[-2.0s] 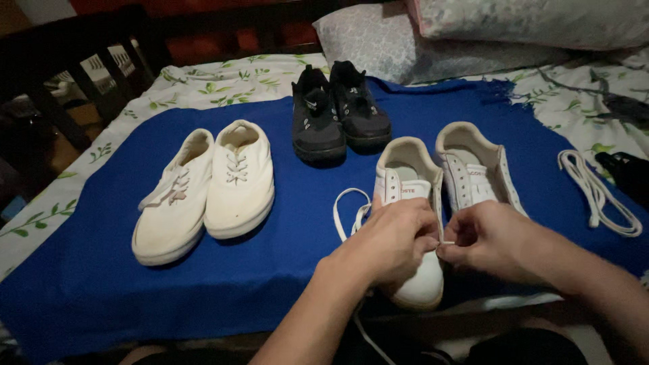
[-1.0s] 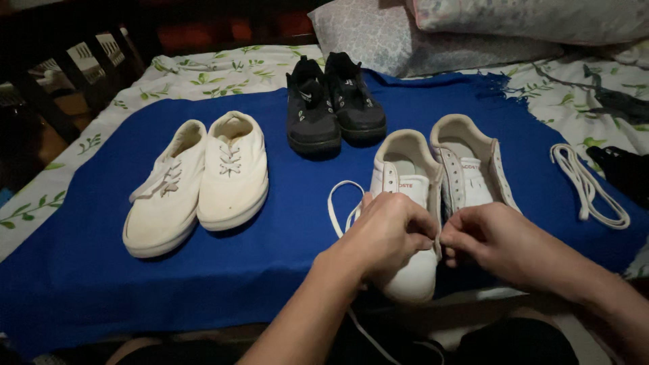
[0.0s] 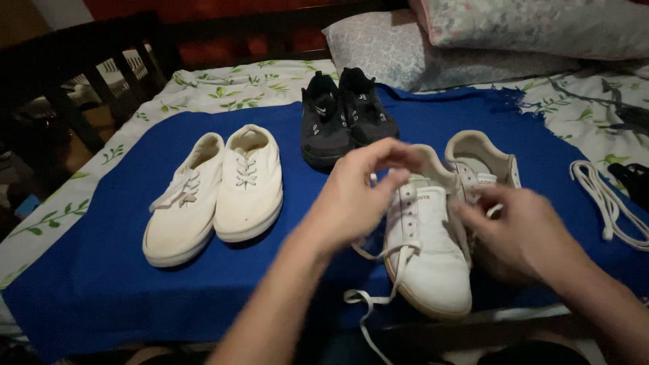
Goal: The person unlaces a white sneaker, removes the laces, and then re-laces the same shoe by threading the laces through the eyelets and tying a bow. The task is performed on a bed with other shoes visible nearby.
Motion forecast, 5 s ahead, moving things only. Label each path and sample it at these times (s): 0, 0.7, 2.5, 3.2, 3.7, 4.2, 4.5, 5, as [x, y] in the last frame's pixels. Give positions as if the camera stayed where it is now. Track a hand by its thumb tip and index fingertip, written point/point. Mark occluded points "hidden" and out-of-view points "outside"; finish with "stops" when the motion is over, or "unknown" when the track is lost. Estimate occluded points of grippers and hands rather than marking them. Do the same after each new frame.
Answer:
white leather sneaker with tan sole: [426, 229] [426, 231] [432, 234] [429, 235] [430, 234] [429, 232] [453, 227] [453, 227]
white flat shoelace: [390, 269] [383, 241] [324, 170] [331, 278] [305, 150] [339, 234] [351, 143] [349, 133]
left hand: [409, 180]/[411, 158] [392, 251]/[388, 264] [248, 113]/[286, 105] [401, 220]/[401, 222] [280, 50]/[286, 89] [372, 166]/[371, 186] [333, 77]/[329, 121] [333, 24]/[352, 50]
right hand: [458, 209]/[466, 203] [420, 222]/[415, 225] [408, 227]/[433, 221] [412, 222]/[427, 224] [412, 220]/[426, 224] [411, 219]/[426, 220] [413, 191]/[419, 189] [346, 184]/[336, 186]

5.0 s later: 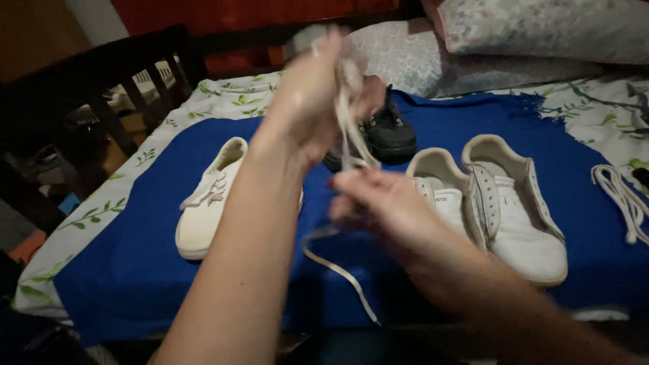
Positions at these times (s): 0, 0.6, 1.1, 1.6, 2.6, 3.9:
white flat shoelace: [350, 137] [436, 147] [412, 143] [342, 157] [336, 138] [399, 175]
left hand: [333, 35]/[352, 58] [419, 93]/[429, 112] [417, 55]/[438, 80] outside/[342, 29] outside/[366, 20] [506, 113]/[489, 143]
right hand: [347, 185]/[338, 188] [450, 42]/[423, 72] [463, 24]/[460, 28] [389, 272]/[388, 250] [392, 264]/[390, 258] [505, 172]/[497, 112]

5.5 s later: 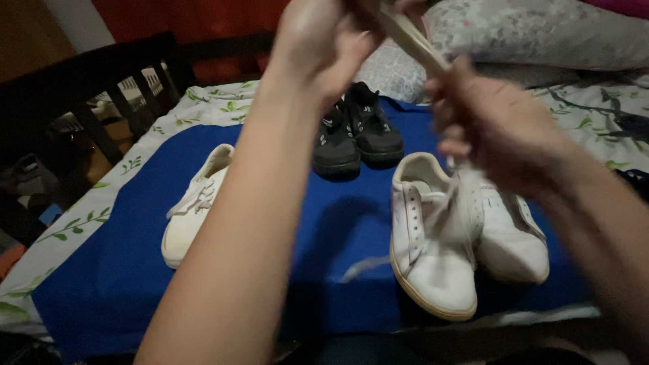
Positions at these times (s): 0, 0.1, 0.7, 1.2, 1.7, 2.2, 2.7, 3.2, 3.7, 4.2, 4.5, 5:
white leather sneaker with tan sole: [431, 235] [431, 235] [431, 235] [431, 235] [431, 235] [438, 232] [441, 225] [456, 167] [455, 136] [459, 147] stops
white leather sneaker with tan sole: [504, 218] [504, 218] [504, 218] [504, 218] [504, 218] [504, 218] [504, 211] [496, 133] [510, 127] [505, 140] stops
white canvas shoe: [194, 208] [194, 208] [194, 208] [194, 208] [194, 208] [194, 208] [194, 208] [194, 208] [194, 208] [264, 174] [303, 183] [308, 214]
white canvas shoe: [260, 189] [260, 189] [260, 189] [260, 189] [260, 189] [260, 189] [260, 189] [260, 189] [260, 189] [329, 168] [355, 181] [367, 202]
white flat shoelace: [431, 66] [456, 51] [449, 141] [406, 157] [508, 179] [597, 200] stops
right hand: [459, 62]/[427, 97] [491, 37]/[457, 73] [479, 47]/[449, 62] [467, 148]/[459, 168] [522, 144]/[499, 151] [576, 171]/[588, 179] [437, 193]/[469, 186] [476, 146]/[487, 142] [453, 127]/[475, 102] [346, 172]/[352, 155] [340, 158]/[347, 155] [327, 175]/[343, 171]

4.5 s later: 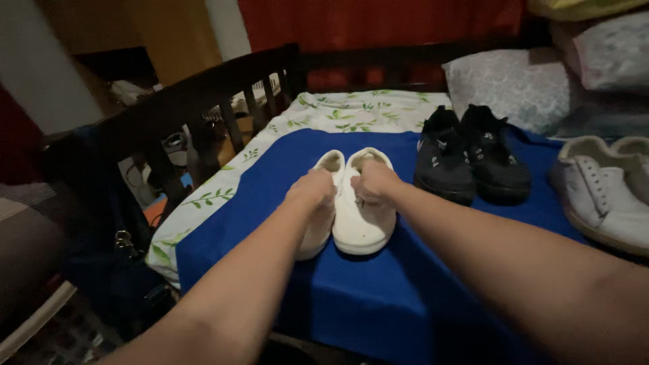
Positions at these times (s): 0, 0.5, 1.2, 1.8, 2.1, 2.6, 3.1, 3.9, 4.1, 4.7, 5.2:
white canvas shoe: [316, 208] [320, 236] [373, 282] [388, 289] [391, 293] [390, 286] [392, 296] [388, 298] [384, 295] [388, 299] [390, 298]
white canvas shoe: [364, 204] [375, 225] [454, 278] [464, 288] [464, 290] [446, 283] stops
off-white canvas shoe lace: [220, 214] [220, 214] [220, 214] [220, 214] [220, 214] [220, 214] [392, 259] [377, 257] [376, 255] [384, 250] [388, 262]
left hand: [331, 194]/[325, 182] [329, 196]/[322, 187] [396, 238]/[388, 222] [398, 241]/[384, 238] [398, 254]/[384, 253] [364, 280]/[348, 269] [368, 223]/[374, 217] [366, 249]/[368, 250] [366, 249]/[368, 249] [374, 256]/[374, 254] [375, 251]/[374, 249]
right hand: [351, 180]/[358, 177] [338, 197]/[353, 193] [411, 221]/[428, 228] [422, 239]/[436, 224] [423, 245]/[428, 236] [426, 265]/[426, 259] [412, 205]/[402, 211] [378, 269]/[379, 260] [380, 270]/[386, 267] [376, 272]/[386, 265] [387, 258]/[385, 271]

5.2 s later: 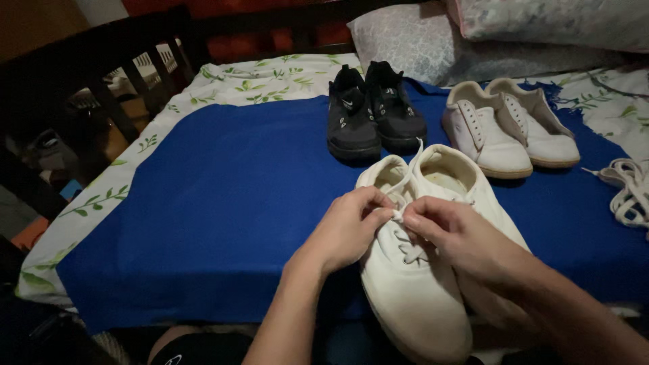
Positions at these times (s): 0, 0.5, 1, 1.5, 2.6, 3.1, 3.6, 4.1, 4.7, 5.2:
off-white canvas shoe lace: [402, 225] [397, 228] [400, 211] [415, 205] [419, 216] [428, 215] [414, 222] [408, 225] [386, 205] [365, 205]
left hand: [387, 214]/[386, 212] [378, 233]/[382, 222] [391, 224]/[384, 214] [405, 216]/[392, 211] [397, 216]/[391, 207] [399, 212]/[392, 207] [398, 214]/[389, 207] [396, 212]/[388, 206] [329, 140]/[339, 147] [220, 68]/[248, 89]
right hand: [401, 221]/[398, 234] [406, 207]/[406, 191] [410, 178]/[399, 192] [523, 112]/[513, 125] [517, 125]/[508, 149] [486, 160]/[489, 188] [426, 197]/[426, 208] [406, 216]/[407, 204] [440, 194]/[435, 198] [411, 224]/[413, 226]

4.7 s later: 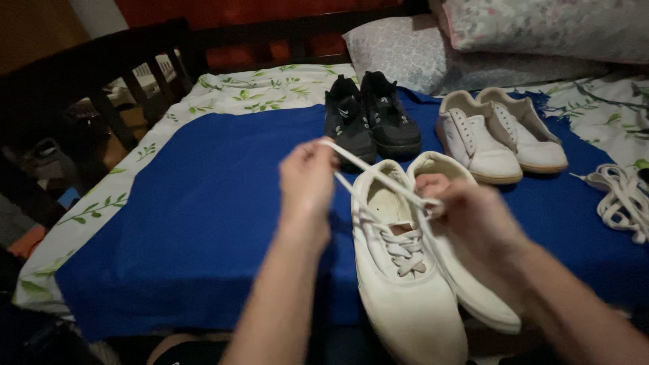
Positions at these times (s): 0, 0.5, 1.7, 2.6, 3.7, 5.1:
off-white canvas shoe lace: [380, 208] [360, 208] [400, 248] [401, 253] [405, 236] [401, 257]
left hand: [324, 145]/[334, 152] [218, 76]/[245, 96] [408, 231]/[397, 223] [405, 235]/[391, 226] [393, 218]/[394, 237] [429, 210]/[417, 203]
right hand: [432, 197]/[427, 201] [404, 226]/[407, 228] [407, 219]/[400, 203] [408, 227]/[403, 217] [431, 201]/[435, 215] [407, 222]/[404, 226]

